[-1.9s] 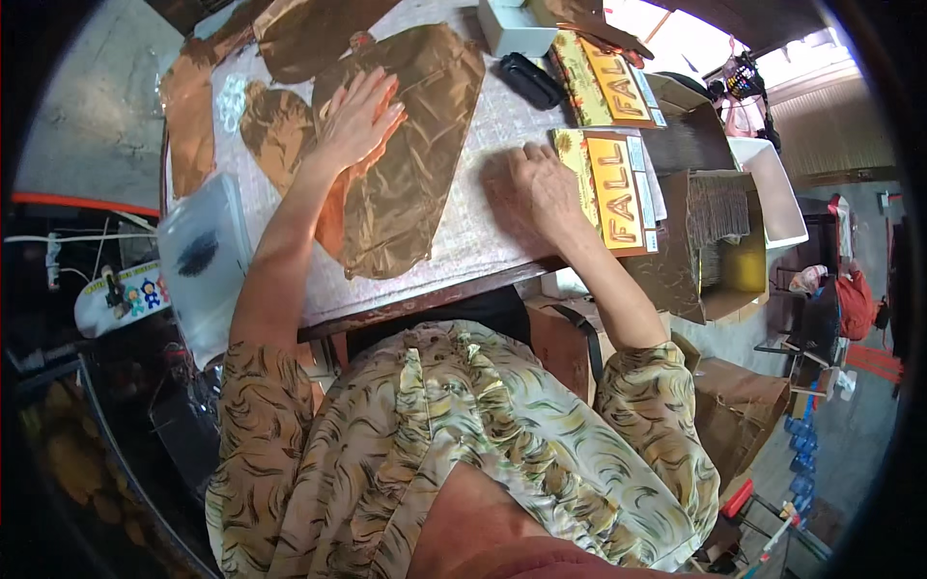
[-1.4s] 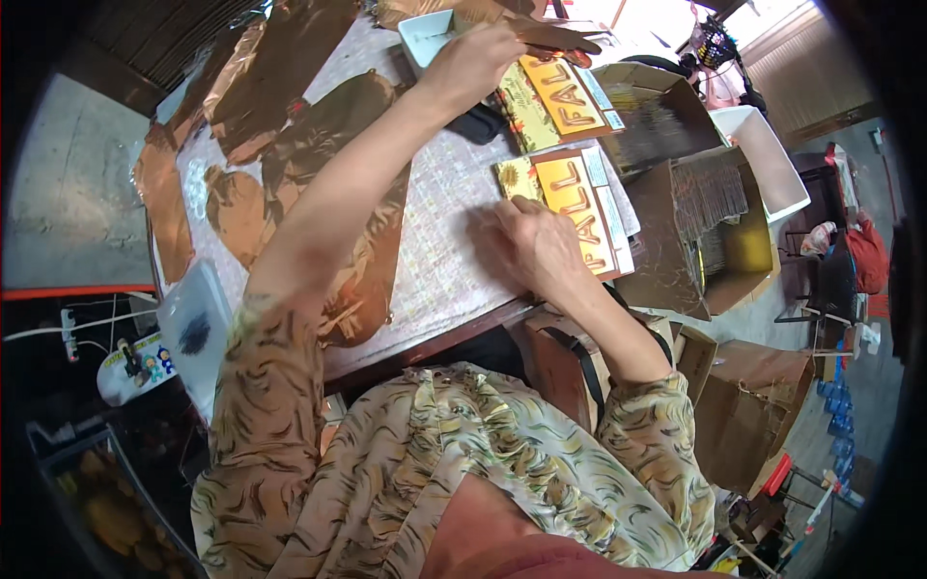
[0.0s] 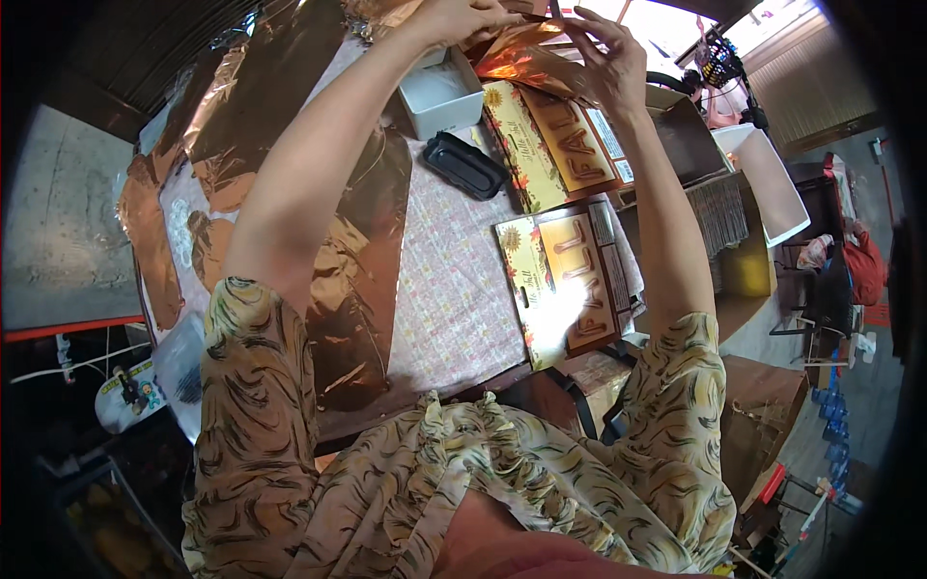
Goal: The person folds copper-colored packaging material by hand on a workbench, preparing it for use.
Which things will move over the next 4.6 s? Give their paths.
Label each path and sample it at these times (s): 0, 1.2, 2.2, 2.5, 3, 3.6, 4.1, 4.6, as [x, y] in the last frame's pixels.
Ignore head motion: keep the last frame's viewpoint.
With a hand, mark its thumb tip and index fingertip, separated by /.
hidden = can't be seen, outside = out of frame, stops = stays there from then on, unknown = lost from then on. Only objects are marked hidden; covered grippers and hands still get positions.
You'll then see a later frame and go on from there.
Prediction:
copper foil balloon with narrow neck: [529, 51] [207, 28] [303, 321] [310, 333] [310, 285] [313, 295] [322, 312] [322, 319]
right hand: [570, 38]/[574, 15] [502, 64]/[496, 48] [467, 270]/[441, 241] [530, 371]/[518, 366] [415, 326]/[422, 329] [375, 311]/[374, 312] [381, 296]/[404, 273] [337, 280]/[320, 245]

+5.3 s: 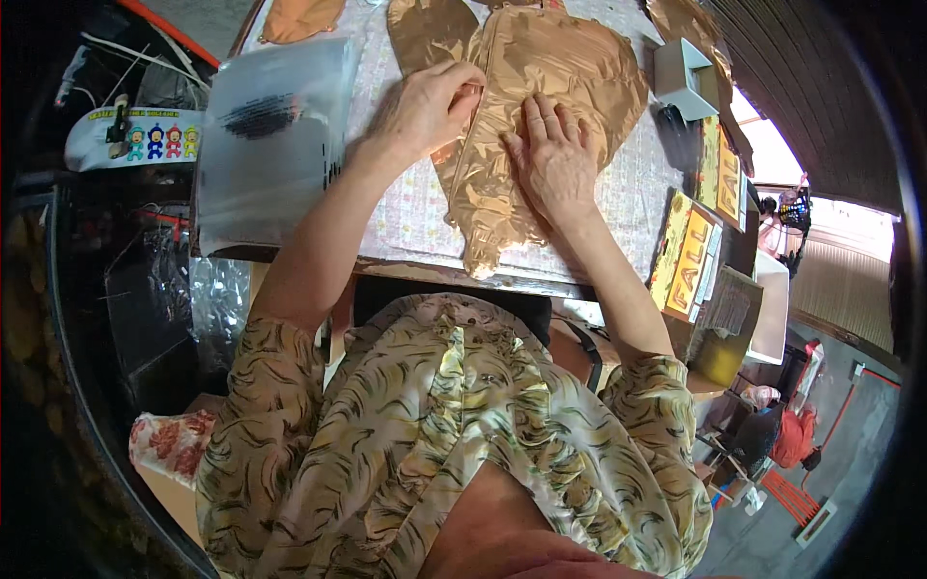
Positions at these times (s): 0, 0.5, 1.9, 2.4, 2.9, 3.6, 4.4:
copper foil balloon with rounded side lobe: [435, 36] [435, 36] [438, 73] [437, 70] [506, 61] [515, 79] hidden
copper foil balloon with narrow neck: [533, 109] [534, 113] [523, 118] [529, 120] [533, 131] [533, 136] [533, 149]
left hand: [474, 102]/[476, 89] [483, 125]/[482, 103] [404, 79]/[399, 67] [422, 39]/[432, 33] [483, 79]/[501, 63] [494, 81]/[518, 59] [481, 103]/[513, 52]
right hand: [510, 136]/[532, 100] [510, 142]/[528, 105] [509, 146]/[525, 104] [505, 145]/[524, 104] [503, 145]/[521, 105] [509, 146]/[526, 107] [486, 179]/[471, 159]

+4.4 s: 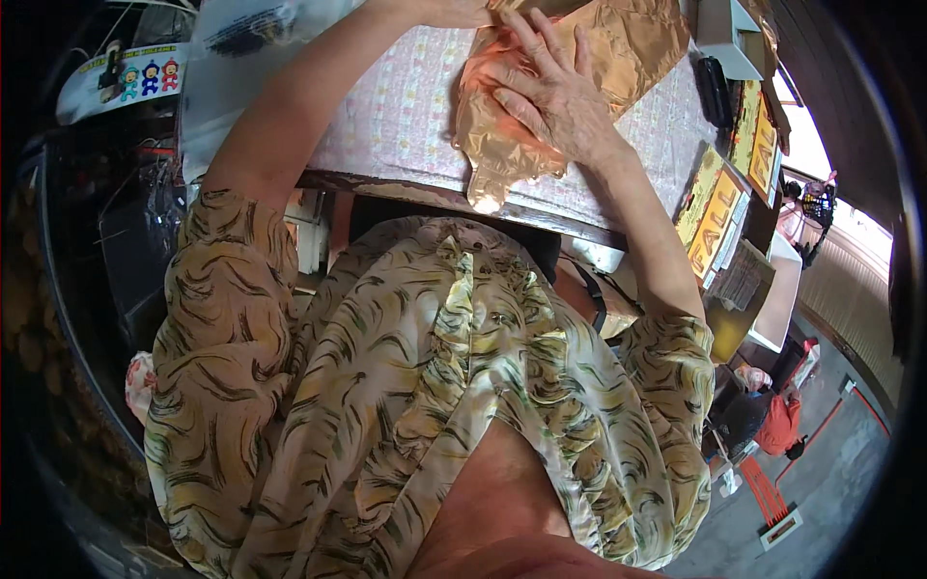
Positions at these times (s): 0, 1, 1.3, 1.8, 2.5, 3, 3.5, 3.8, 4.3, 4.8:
copper foil balloon with rounded side lobe: hidden hidden hidden hidden hidden hidden [542, 10] outside hidden hidden
copper foil balloon with narrow neck: [558, 72] [559, 78] [556, 78] [554, 83] [557, 76] [557, 73] [566, 61] [574, 50] stops
left hand: [502, 19]/outside [508, 40]/outside [517, 48]/outside [526, 41]/outside unknown
right hand: [502, 97]/[486, 74] [491, 128]/[473, 70] [483, 150]/[454, 109] [542, 118]/[536, 72] [553, 102]/[547, 57] [548, 107]/[543, 60] [466, 156]/[440, 110] [499, 115]/[493, 58] [501, 116]/[494, 67] [511, 118]/[502, 70]

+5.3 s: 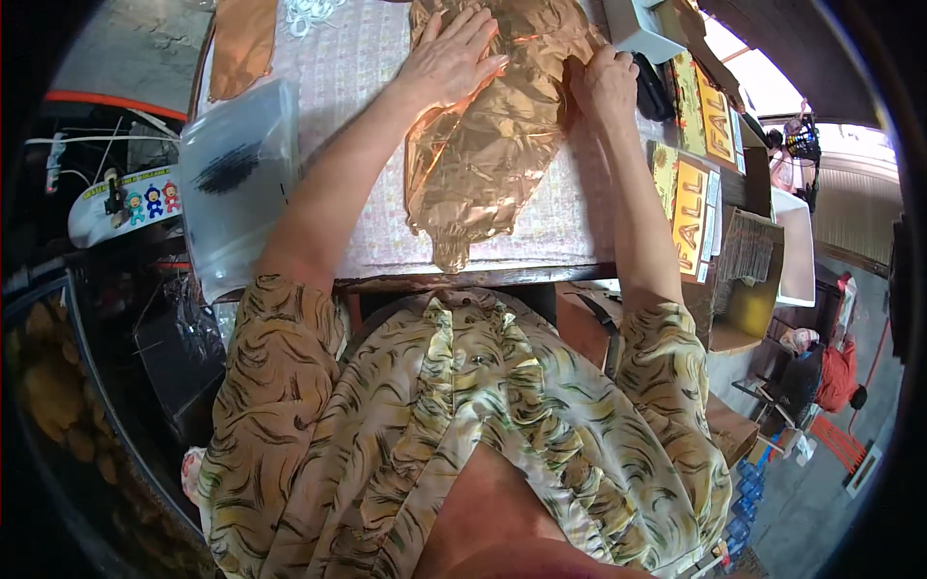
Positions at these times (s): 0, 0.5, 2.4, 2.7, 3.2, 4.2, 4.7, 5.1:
right hand: [568, 56]/[600, 51] [581, 48]/[600, 55] [569, 66]/[554, 42] [551, 58]/[523, 27] [534, 53]/[524, 39] [524, 126]/[492, 82] [511, 132]/[488, 91] [499, 156]/[487, 110]

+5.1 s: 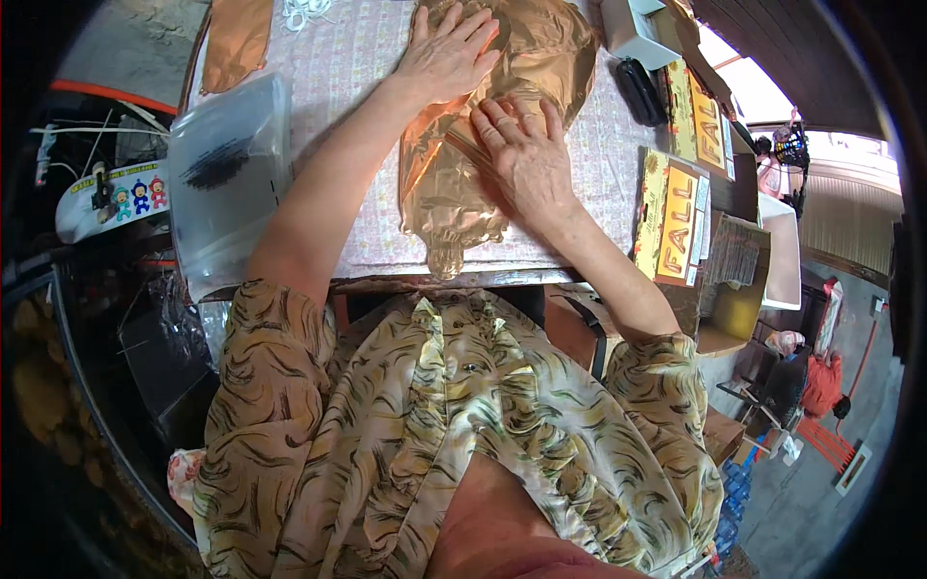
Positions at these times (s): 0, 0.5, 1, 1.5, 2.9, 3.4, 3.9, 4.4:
right hand: [490, 157]/[480, 110] [483, 166]/[472, 119] [436, 239]/[419, 201] [443, 197]/[437, 185] [554, 71]/[558, 46] [546, 94]/[554, 70] [565, 32]/[592, 35] outside

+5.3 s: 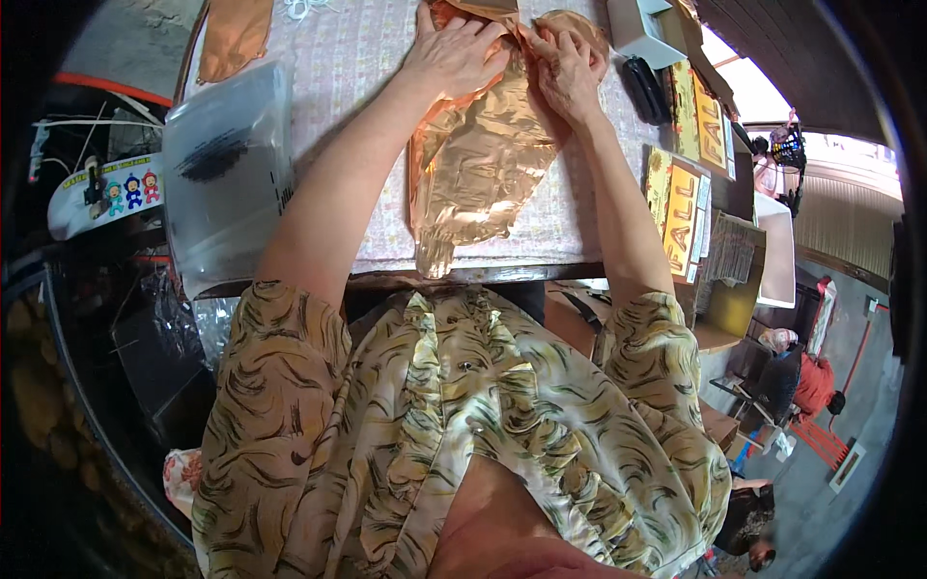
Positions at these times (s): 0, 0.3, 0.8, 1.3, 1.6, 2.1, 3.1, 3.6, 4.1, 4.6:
left hand: [501, 51]/[490, 24] [501, 47]/[490, 27] [503, 48]/[484, 31] [447, 10]/[445, 1] [495, 39]/[502, 31] [500, 45]/[502, 25] [502, 51]/[498, 32] [498, 44]/[494, 31] [489, 43]/[485, 26] [499, 44]/[496, 33]
right hand: [536, 58]/[516, 32] [519, 50]/[512, 21] [516, 58]/[511, 18] [516, 52]/[513, 24] [515, 52]/[510, 27] [522, 47]/[515, 23] outside [512, 52]/[537, 10] [427, 14]/[416, 10] outside

